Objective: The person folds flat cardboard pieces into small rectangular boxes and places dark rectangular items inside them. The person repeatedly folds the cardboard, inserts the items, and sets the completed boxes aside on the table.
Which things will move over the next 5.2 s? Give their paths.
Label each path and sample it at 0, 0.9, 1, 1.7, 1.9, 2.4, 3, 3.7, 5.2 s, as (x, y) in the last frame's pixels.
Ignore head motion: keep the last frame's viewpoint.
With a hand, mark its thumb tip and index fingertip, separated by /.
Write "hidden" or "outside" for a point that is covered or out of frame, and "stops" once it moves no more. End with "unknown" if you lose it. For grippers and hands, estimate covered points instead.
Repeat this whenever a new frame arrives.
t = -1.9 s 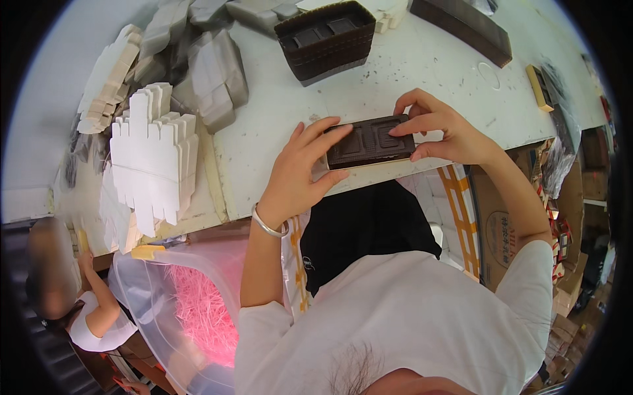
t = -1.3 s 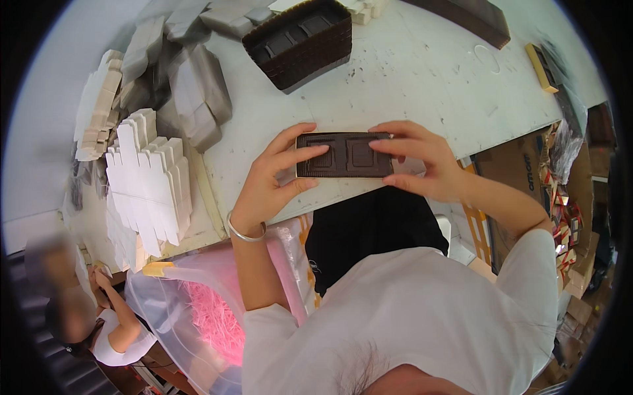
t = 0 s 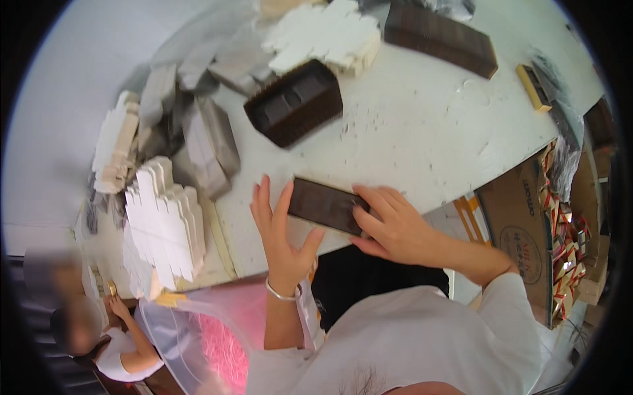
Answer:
gold box with dark tray insert: (328, 206) (512, 49) stops
stack of dark plastic trays: (294, 103) (294, 103) (294, 103) (254, 129) (252, 111) (244, 120) stops
stack of flat white box blanks: (322, 38) (322, 38) (322, 38) (324, 48) (344, 66) (353, 81) (367, 98) stops
white and gold cardboard box: hidden hidden hidden hidden hidden (352, 73) (365, 62) (332, 182) (338, 188)
left hand: (331, 225)/(298, 183) (348, 217)/(322, 192) (349, 214)/(321, 187) (259, 158)/(220, 122) (250, 140)/(218, 105) (351, 138)/(329, 104) (360, 159)/(322, 115) (340, 225)/(330, 220) (331, 213)/(326, 213)
right hand: (364, 237)/(366, 208) (373, 62)/(361, 47) (376, 62)/(365, 43) (333, 34)/(352, 11) (357, 54)/(392, 33) (400, 109)/(393, 81) (425, 92)/(412, 80) (390, 201)/(385, 193) (365, 204)/(376, 198)

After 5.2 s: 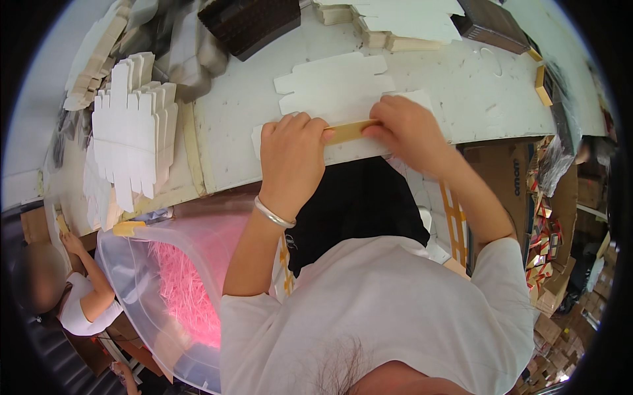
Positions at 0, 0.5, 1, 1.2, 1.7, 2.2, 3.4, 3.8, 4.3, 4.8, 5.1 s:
white and gold cardboard box: (339, 104) (350, 142) (342, 128) (346, 132) (344, 122) (367, 125) (361, 129) (363, 111) (359, 112) (355, 107) (352, 126)
left hand: (327, 130)/(321, 130) (316, 135)/(316, 126) (319, 113)/(333, 94) (323, 114)/(336, 97) (339, 153)/(328, 137) (356, 173)/(350, 143) (371, 169)/(365, 165) (373, 160)/(364, 133) (373, 164)/(367, 157) (344, 160)/(347, 145) (329, 144)/(336, 136)
right hand: (367, 128)/(379, 123) (401, 161)/(381, 126) (367, 151)/(363, 136) (365, 168)/(363, 156) (362, 129)/(364, 116) (376, 183)/(374, 168) (402, 172)/(382, 161) (381, 161)/(386, 127) (381, 163)/(377, 154) (384, 141)/(389, 135) (421, 127)/(394, 106)

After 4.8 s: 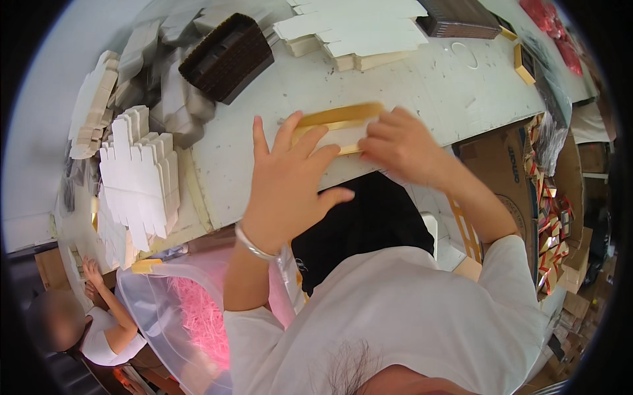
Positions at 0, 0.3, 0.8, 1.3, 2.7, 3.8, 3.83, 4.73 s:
stack of dark plastic trays: (226, 58) (226, 58) (226, 58) (226, 58) (243, 49) (244, 55) (242, 55) (236, 55)
white and gold cardboard box: (336, 130) (335, 149) (338, 136) (330, 125) (331, 123) (331, 126) (331, 126) (331, 132)
left hand: (332, 182)/(332, 168) (317, 169)/(321, 161) (348, 186)/(338, 174) (360, 161)/(347, 150) (354, 162)/(348, 165) (354, 163)/(348, 166) (353, 163)/(347, 166) (348, 170)/(343, 170)
right hand: (368, 157)/(372, 150) (401, 137)/(369, 123) (382, 161)/(367, 146) (369, 148)/(370, 138) (253, 34)/(251, 25) (255, 33)/(251, 27) (253, 33)/(249, 26) (389, 161)/(375, 154)

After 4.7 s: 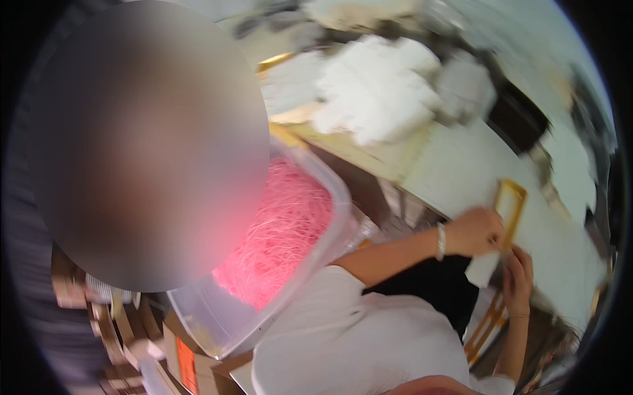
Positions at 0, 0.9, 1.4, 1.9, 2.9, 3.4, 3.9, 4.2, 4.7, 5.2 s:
white and gold cardboard box: (505, 217) (503, 210) (499, 210) (498, 221) (494, 225) (491, 227) (492, 235) (492, 226) (484, 219) (480, 217)
dark brown plastic tray insert: hidden hidden hidden (524, 109) (502, 210) (520, 213) (507, 226) (499, 218) (490, 214) (486, 213)
left hand: (493, 248)/(491, 244) (493, 240)/(503, 216) (484, 242)/(486, 238) (478, 243)/(477, 231) (487, 218)/(498, 185) (488, 239)/(498, 178) (483, 244)/(506, 197) (472, 228)/(497, 199) (478, 232)/(499, 194) (474, 233)/(498, 191)
right hand: (507, 268)/(509, 256) (501, 238)/(508, 229) (492, 253)/(494, 246) (537, 139)/(542, 132) (522, 228)/(522, 199) (530, 238)/(531, 209) (520, 246)/(520, 217) (516, 249)/(516, 220) (514, 242)/(508, 224) (477, 256)/(501, 219)

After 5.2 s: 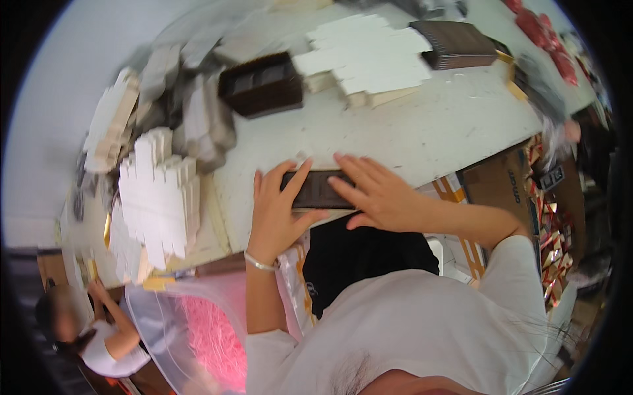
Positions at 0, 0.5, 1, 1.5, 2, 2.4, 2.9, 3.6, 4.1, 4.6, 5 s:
white and gold cardboard box: (320, 195) (499, 94) (495, 88) stops
dark brown plastic tray insert: (320, 189) (504, 88) (498, 84) stops
white and gold cardboard box: hidden (421, 36) (386, 35) (390, 51) (357, 192) (348, 170) (354, 173) (347, 199) (328, 204) (266, 289) (263, 273)
left hand: (327, 215)/(308, 163) (257, 354)/(371, 293) outside (350, 187)/(337, 171) (352, 219)/(347, 201) (350, 214)/(341, 202) (346, 203)/(335, 199) (321, 205)/(309, 167) (293, 181)/(304, 162) (299, 175)/(312, 159) (296, 176)/(311, 156)
right hand: (351, 225)/(336, 179) (513, 109)/(509, 94) (400, 90)/(392, 71) (411, 84)/(405, 72) (377, 210)/(373, 194) (373, 206)/(368, 191) (371, 190)/(367, 184) (362, 198)/(344, 185) (367, 193)/(356, 181) (284, 75)/(276, 70) (267, 98)/(255, 80)

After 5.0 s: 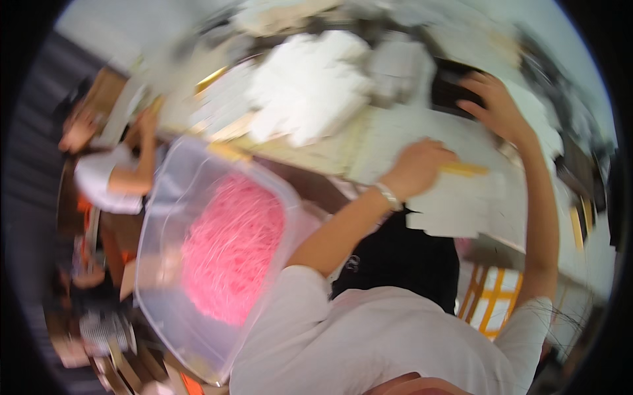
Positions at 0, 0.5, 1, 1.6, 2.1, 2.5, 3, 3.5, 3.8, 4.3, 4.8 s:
white and gold cardboard box: (450, 200) (458, 204) (457, 192) (460, 191) (452, 194) (457, 198) (457, 196) (459, 198) (464, 189) stops
left hand: (432, 167)/(453, 162) (438, 166)/(457, 163) (441, 170)/(458, 158) (457, 208)/(461, 194) (432, 198)/(455, 188) (432, 225)/(450, 212) (449, 230)/(448, 220) (449, 232)/(452, 221) (455, 229)/(462, 205) (454, 229)/(452, 217) (450, 226)/(450, 216)
right hand: (465, 98)/(465, 79) (461, 244)/(474, 229) (459, 219)/(463, 203) (462, 209)/(468, 209) (457, 229)/(459, 222) (462, 230)/(471, 226) (460, 231)/(472, 226) (460, 243)/(458, 229) (461, 227)/(472, 212) (457, 234)/(463, 222) (453, 231)/(457, 231)

